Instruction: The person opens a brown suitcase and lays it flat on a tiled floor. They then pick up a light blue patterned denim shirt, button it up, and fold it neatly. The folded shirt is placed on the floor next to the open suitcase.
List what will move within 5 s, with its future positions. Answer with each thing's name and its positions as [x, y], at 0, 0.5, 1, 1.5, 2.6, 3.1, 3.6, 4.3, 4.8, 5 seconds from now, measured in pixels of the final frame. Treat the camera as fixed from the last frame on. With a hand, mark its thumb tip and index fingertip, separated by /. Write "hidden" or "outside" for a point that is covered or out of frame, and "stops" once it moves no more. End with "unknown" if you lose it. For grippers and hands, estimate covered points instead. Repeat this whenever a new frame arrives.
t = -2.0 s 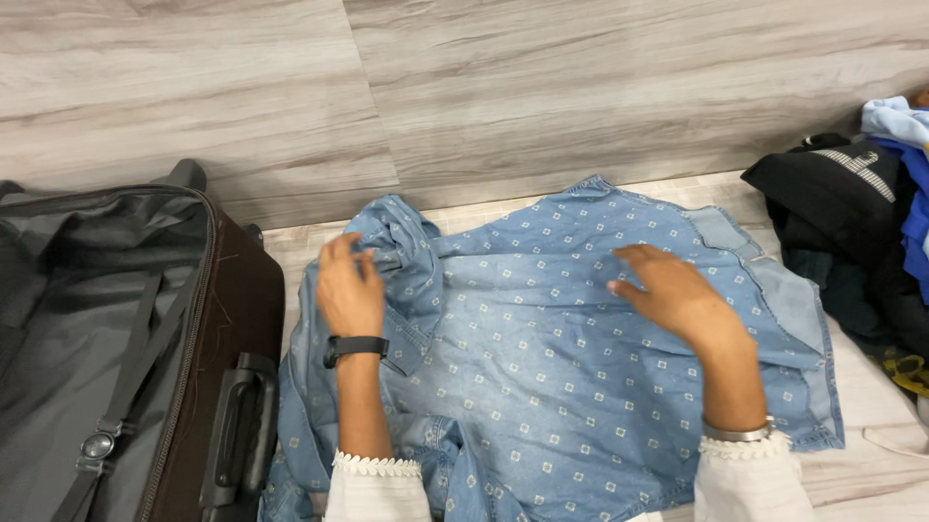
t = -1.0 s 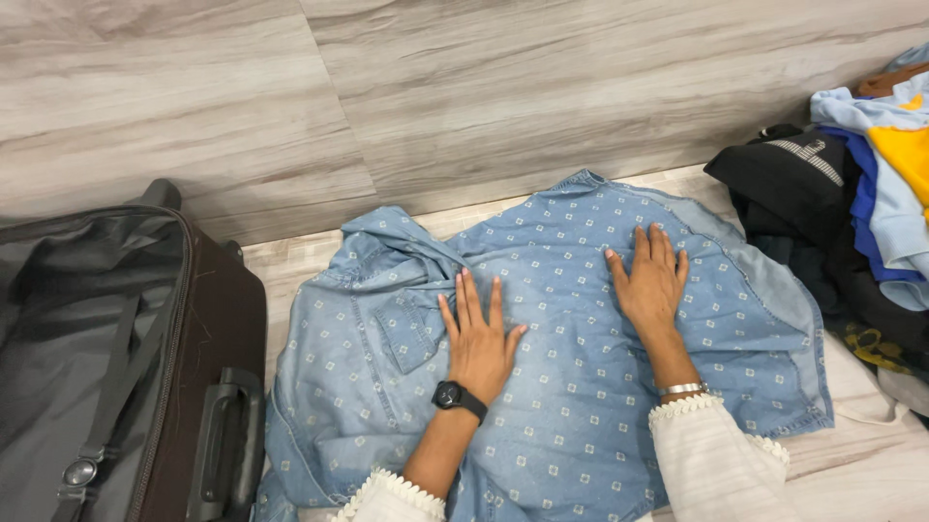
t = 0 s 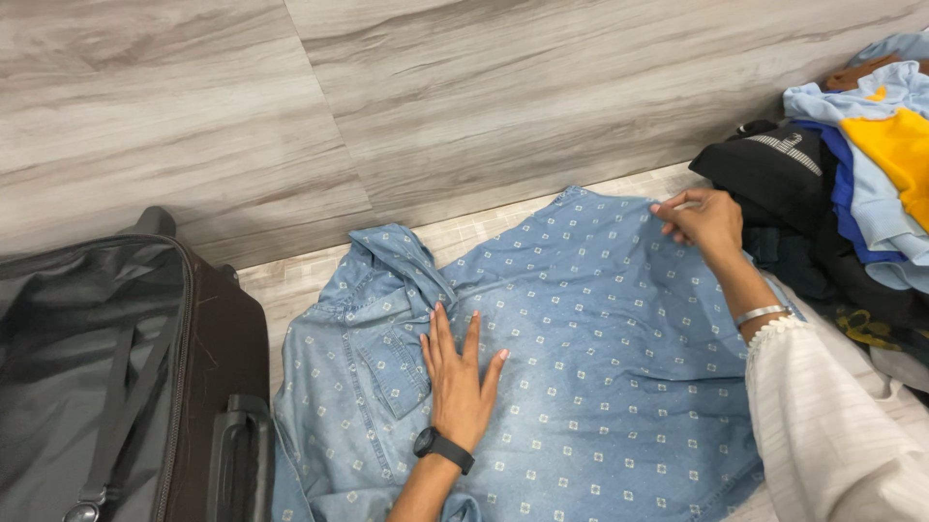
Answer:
light blue patterned denim shirt: [546, 368] [547, 359] [545, 360] [543, 364] [553, 358] [525, 340] [524, 346] [530, 365] stops
left hand: [503, 352]/[469, 311] [422, 317]/[373, 283] [493, 355]/[470, 310] [494, 358]/[471, 315] [497, 381]/[466, 330] [443, 354]/[426, 309] [510, 467]/[476, 379] [522, 509]/[492, 411] [516, 472]/[500, 408] [530, 489]/[505, 415]
right hand: [655, 210]/[664, 211] [601, 213]/[628, 178] [541, 359]/[529, 310] [718, 259]/[737, 240] [547, 377]/[542, 318] [709, 291]/[721, 257] [744, 338]/[767, 330] [681, 351]/[695, 322] [634, 381]/[624, 332] [698, 380]/[701, 328]

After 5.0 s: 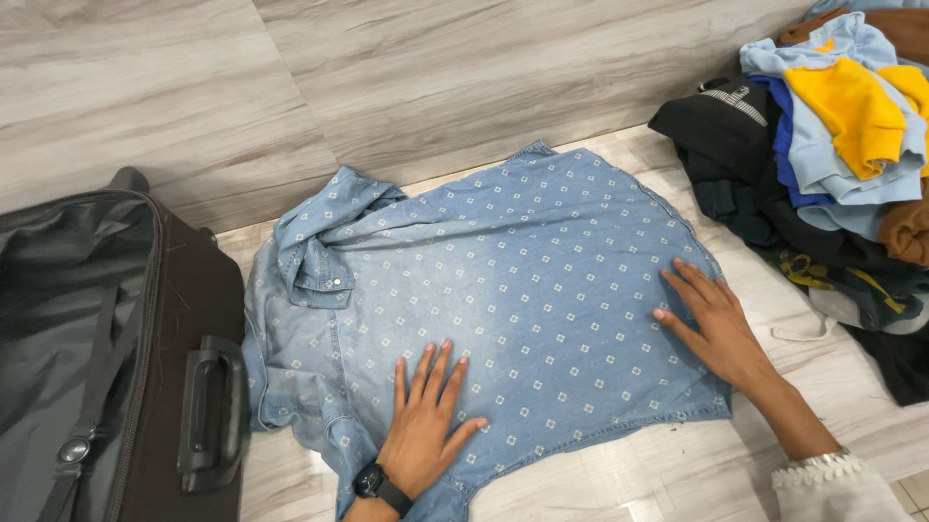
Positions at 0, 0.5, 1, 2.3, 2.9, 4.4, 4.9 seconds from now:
light blue patterned denim shirt: [488, 309] [490, 311] [488, 299] [478, 287] [480, 282] [479, 297] [472, 282]
left hand: [488, 424]/[466, 358] [455, 496]/[468, 439] [433, 370]/[423, 364] [427, 329]/[415, 327] [436, 350]/[407, 328] [282, 215]/[240, 169] [362, 356]/[332, 339]
right hand: [648, 320]/[654, 273] [657, 405]/[627, 366] [700, 298]/[693, 290] [491, 295]/[499, 250] [482, 307]/[482, 261] stops

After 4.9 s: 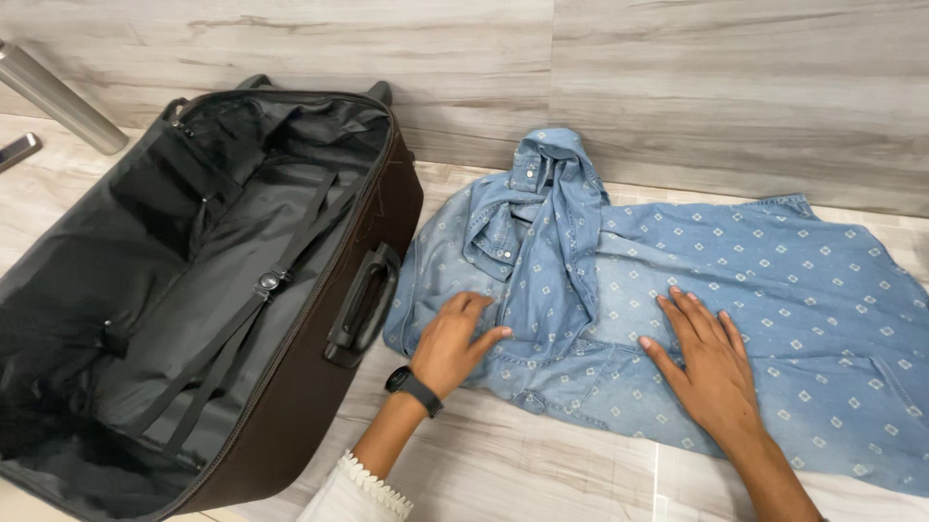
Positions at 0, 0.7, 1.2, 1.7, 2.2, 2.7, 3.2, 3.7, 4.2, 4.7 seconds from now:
light blue patterned denim shirt: [650, 312] [646, 315] [645, 315] [648, 317] [652, 320] [648, 317] [644, 310] [632, 311] stops
left hand: [509, 327]/[489, 298] [483, 350]/[473, 335] [422, 307]/[424, 303] [433, 316]/[424, 312] [429, 311]/[416, 314] [544, 303]/[533, 299] [572, 310]/[562, 305] [569, 309]/[561, 305] [571, 313]/[561, 311] [555, 292]/[534, 266]
right hand: [645, 343]/[665, 297] [645, 346]/[665, 299] [644, 346]/[665, 299] [646, 346]/[665, 300] [647, 347]/[665, 299] [646, 344]/[663, 297] [646, 322]/[658, 292] [509, 204]/[504, 149] [621, 118]/[636, 112] outside

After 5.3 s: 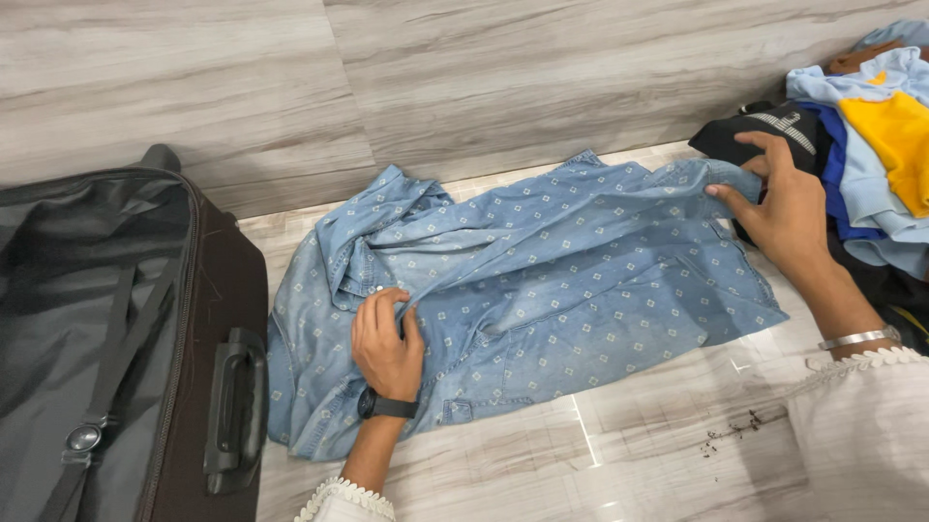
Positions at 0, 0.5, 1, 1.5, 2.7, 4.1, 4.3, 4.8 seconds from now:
light blue patterned denim shirt: [511, 293] [513, 297] [520, 300] [524, 300] [514, 301] [537, 380] [534, 382] [543, 386]
left hand: [412, 307]/[405, 298] [441, 337]/[445, 322] [484, 360]/[494, 346] [499, 390]/[509, 375] [490, 328]/[475, 285] [363, 330]/[353, 266] [320, 247]/[333, 219] [366, 290]/[337, 292]
right hand: [712, 192]/[742, 152] [744, 265]/[749, 236] [782, 264]/[773, 239] [792, 280]/[805, 268] [617, 271]/[616, 230] [625, 275]/[615, 244] [612, 244]/[602, 211] [631, 232]/[623, 222]

